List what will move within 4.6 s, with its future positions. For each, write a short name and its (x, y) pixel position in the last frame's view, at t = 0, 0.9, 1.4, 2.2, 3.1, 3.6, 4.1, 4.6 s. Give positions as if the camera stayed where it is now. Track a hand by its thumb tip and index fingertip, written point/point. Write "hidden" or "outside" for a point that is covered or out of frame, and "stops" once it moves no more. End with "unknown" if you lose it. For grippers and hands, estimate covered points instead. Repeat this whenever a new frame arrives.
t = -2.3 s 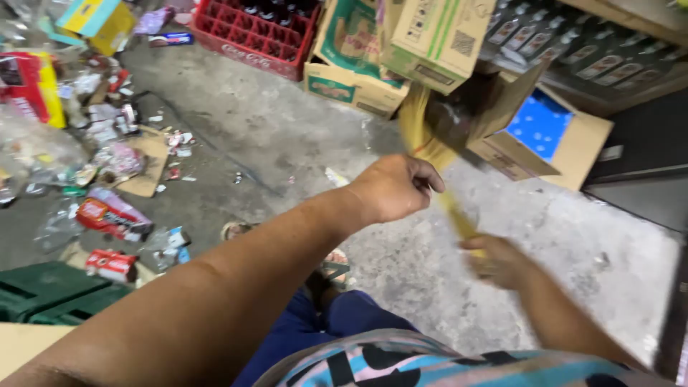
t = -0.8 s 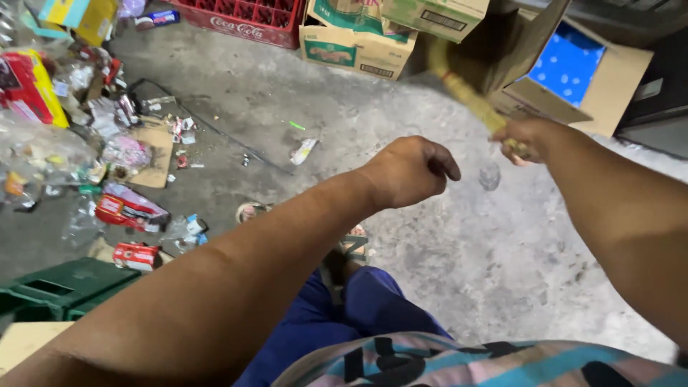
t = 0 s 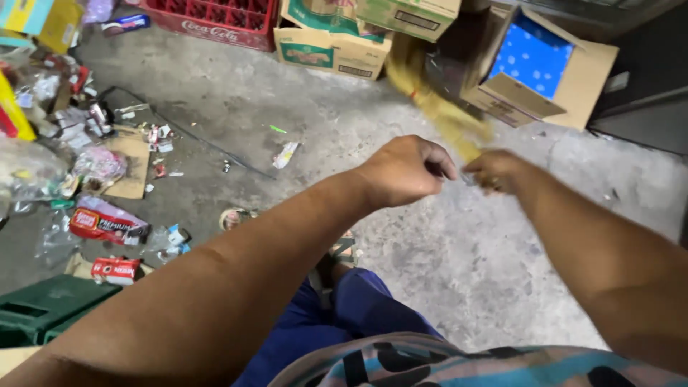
yellow grass broom: (428, 102) (332, 250) outside outside outside outside outside outside
red and black premium coffee wrapper: (107, 223) (107, 223) (107, 223) outside outside outside outside outside
small red Nescafe wrapper: (114, 270) (114, 270) (114, 270) outside hidden hidden hidden hidden
flat brown cardboard scrap: (129, 163) (129, 163) (129, 163) hidden (101, 181) (71, 201) (36, 225) (36, 225)
crumpled clear plastic bag: (27, 172) (27, 172) (27, 172) (27, 172) (27, 172) outside outside outside
left hand: (433, 184)/(448, 178) (312, 210)/(328, 191) outside outside outside outside outside outside
right hand: (464, 172)/(465, 169) (403, 286)/(401, 297) (99, 204)/(102, 222) (3, 360)/(15, 360) outside outside outside outside

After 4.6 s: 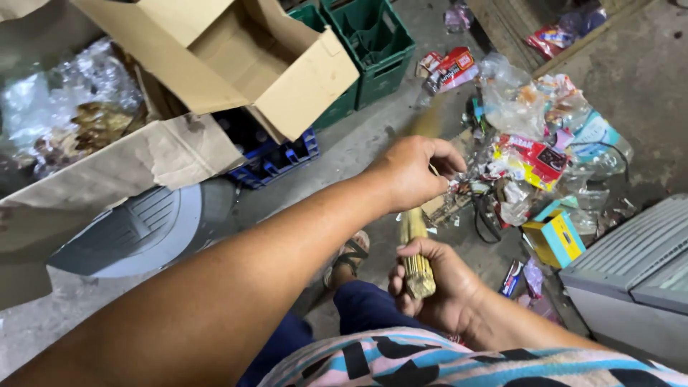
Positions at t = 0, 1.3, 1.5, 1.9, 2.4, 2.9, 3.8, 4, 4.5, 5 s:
yellow grass broom: (414, 215) outside outside outside outside outside outside outside outside outside
left hand: (447, 183)/(460, 171) outside outside outside outside outside outside outside outside outside
right hand: (402, 248)/(405, 260) outside outside outside outside outside outside outside outside outside

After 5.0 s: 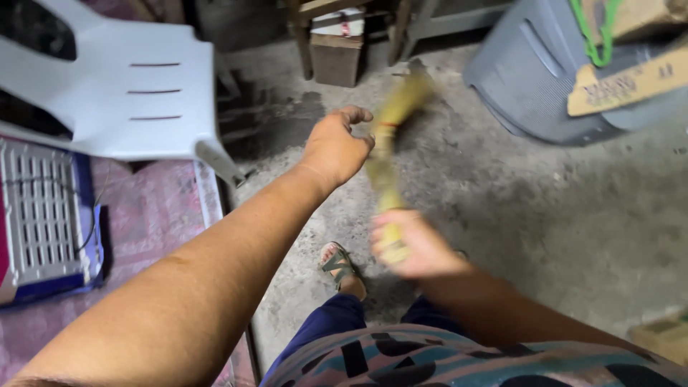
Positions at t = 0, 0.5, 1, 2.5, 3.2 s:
yellow grass broom: (385, 138) (434, 169) (532, 160) (319, 252) (430, 180)
left hand: (372, 140)/(369, 119) (454, 163)/(456, 142) (527, 153)/(523, 127) (383, 217)/(387, 192) (439, 174)/(441, 150)
right hand: (380, 218)/(382, 216) (462, 205)/(456, 208) (509, 211)/(512, 212) (358, 296)/(355, 293) (437, 234)/(440, 234)

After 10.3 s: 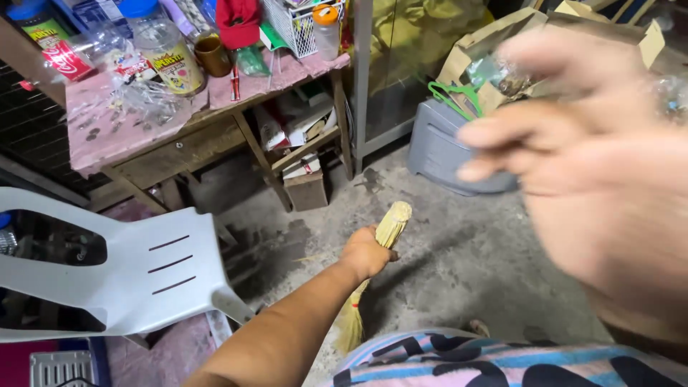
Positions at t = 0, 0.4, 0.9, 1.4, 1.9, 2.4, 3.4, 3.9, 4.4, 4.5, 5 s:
yellow grass broom: (360, 288) (334, 275) (306, 271) (513, 242) (454, 213) (509, 238) (438, 287) (551, 220) (411, 295) (415, 300) (456, 222)
left hand: (398, 256)/(387, 233) (397, 263)/(400, 244) (381, 305)/(387, 295) (432, 262)/(429, 250) (480, 239)/(477, 225) (489, 233)/(486, 221) (492, 248)/(490, 236) (499, 250)/(498, 238) (477, 249)/(476, 236) (461, 253)/(461, 240) (402, 273)/(399, 259)
right hand: (646, 206)/(605, 43) (413, 251)/(412, 216) (394, 312)/(393, 317) (545, 268)/(544, 272) (505, 284)/(489, 285) (547, 260)/(544, 263) (488, 306)/(480, 313) (553, 273)/(552, 275) (465, 320)/(455, 324) (468, 314)/(461, 321) (455, 263)/(456, 264)

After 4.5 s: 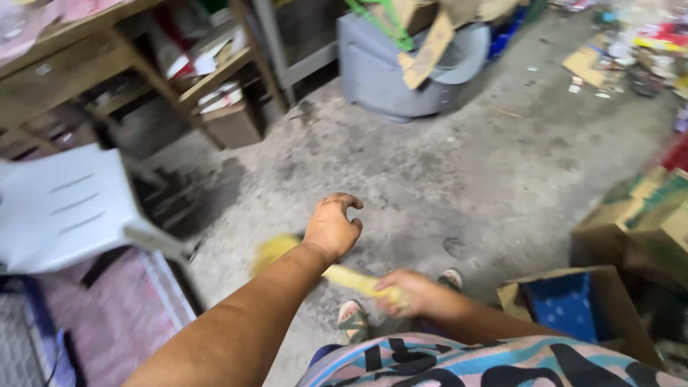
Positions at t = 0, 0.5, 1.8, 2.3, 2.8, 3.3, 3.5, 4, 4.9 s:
yellow grass broom: (325, 271) (377, 183) (242, 113) (344, 146) (292, 149) (389, 172) (461, 137) (411, 165) (487, 101)
left hand: (354, 223)/(359, 207) (287, 247)/(288, 231) (241, 134)/(234, 113) (232, 124)/(227, 104) (264, 126)/(263, 107) (331, 127)/(334, 111) (366, 122)/(367, 109) (483, 136)/(484, 121) (538, 105)/(539, 95)
right hand: (379, 285)/(374, 292) (373, 230)/(376, 230) (275, 153)/(277, 156) (365, 167)/(363, 164) (299, 203)/(302, 206) (418, 202)/(419, 205) (465, 181)/(465, 184) (478, 221)/(473, 226) (523, 164)/(519, 163)

